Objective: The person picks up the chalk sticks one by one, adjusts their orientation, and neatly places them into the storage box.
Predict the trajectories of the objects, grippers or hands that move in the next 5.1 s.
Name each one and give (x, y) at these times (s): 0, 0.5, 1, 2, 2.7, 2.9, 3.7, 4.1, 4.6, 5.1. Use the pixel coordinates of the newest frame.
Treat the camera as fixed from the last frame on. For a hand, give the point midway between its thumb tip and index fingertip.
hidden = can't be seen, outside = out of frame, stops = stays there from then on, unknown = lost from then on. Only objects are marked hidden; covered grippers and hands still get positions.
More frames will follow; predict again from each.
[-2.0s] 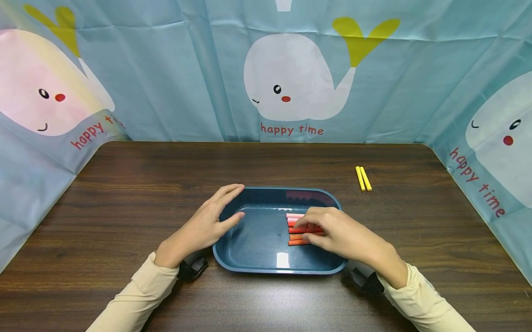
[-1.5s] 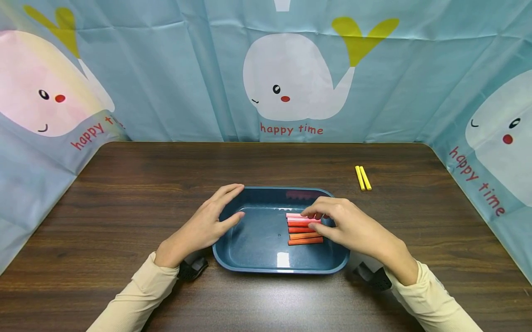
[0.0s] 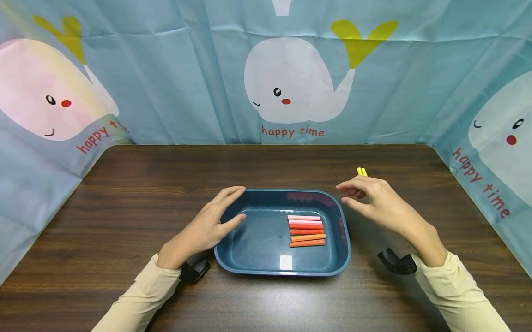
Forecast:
yellow chalk stick: (366, 174) (366, 174) (366, 174) (371, 182) (372, 183) (371, 182) (364, 185) (361, 186) (355, 189) (348, 195)
right hand: (337, 197) (350, 188) (361, 183) (366, 184) (371, 184) (370, 184) (363, 188) (361, 190) (356, 193) (347, 200)

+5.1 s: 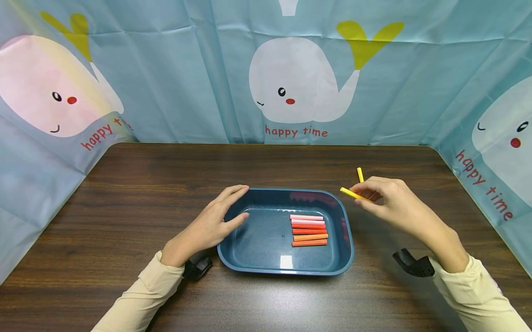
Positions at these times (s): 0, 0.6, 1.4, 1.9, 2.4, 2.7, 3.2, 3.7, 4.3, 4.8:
yellow chalk stick: (353, 195) (341, 207) (321, 222) (310, 233) (309, 242) (309, 243) (309, 247) stops
right hand: (350, 200) (335, 212) (312, 226) (303, 238) (303, 246) (304, 247) (305, 249) (303, 248) (310, 224) (324, 210)

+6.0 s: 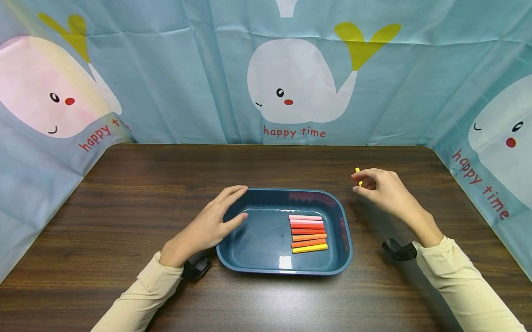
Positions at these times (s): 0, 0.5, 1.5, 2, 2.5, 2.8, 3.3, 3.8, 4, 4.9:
yellow chalk stick: (360, 180) (360, 179) (361, 178) (359, 179) (357, 183) (356, 185) (354, 187) (352, 190) (350, 191) (329, 207)
right hand: (349, 184) (353, 179) (357, 178) (357, 179) (356, 183) (354, 186) (352, 189) (349, 193) (347, 194) (323, 211)

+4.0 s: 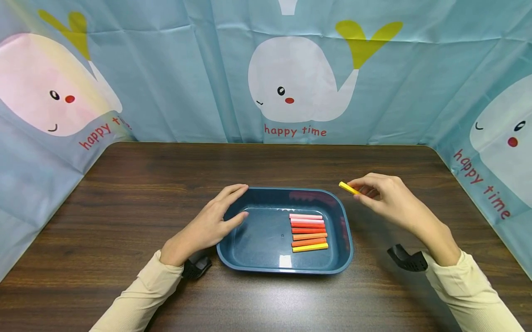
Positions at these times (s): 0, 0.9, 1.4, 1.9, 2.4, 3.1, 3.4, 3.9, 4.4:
yellow chalk stick: (351, 190) (330, 207) (320, 221) (314, 235) (311, 245) (310, 252) stops
right hand: (348, 193) (324, 210) (310, 223) (306, 238) (303, 248) (306, 254) (305, 255) (303, 252) (299, 243)

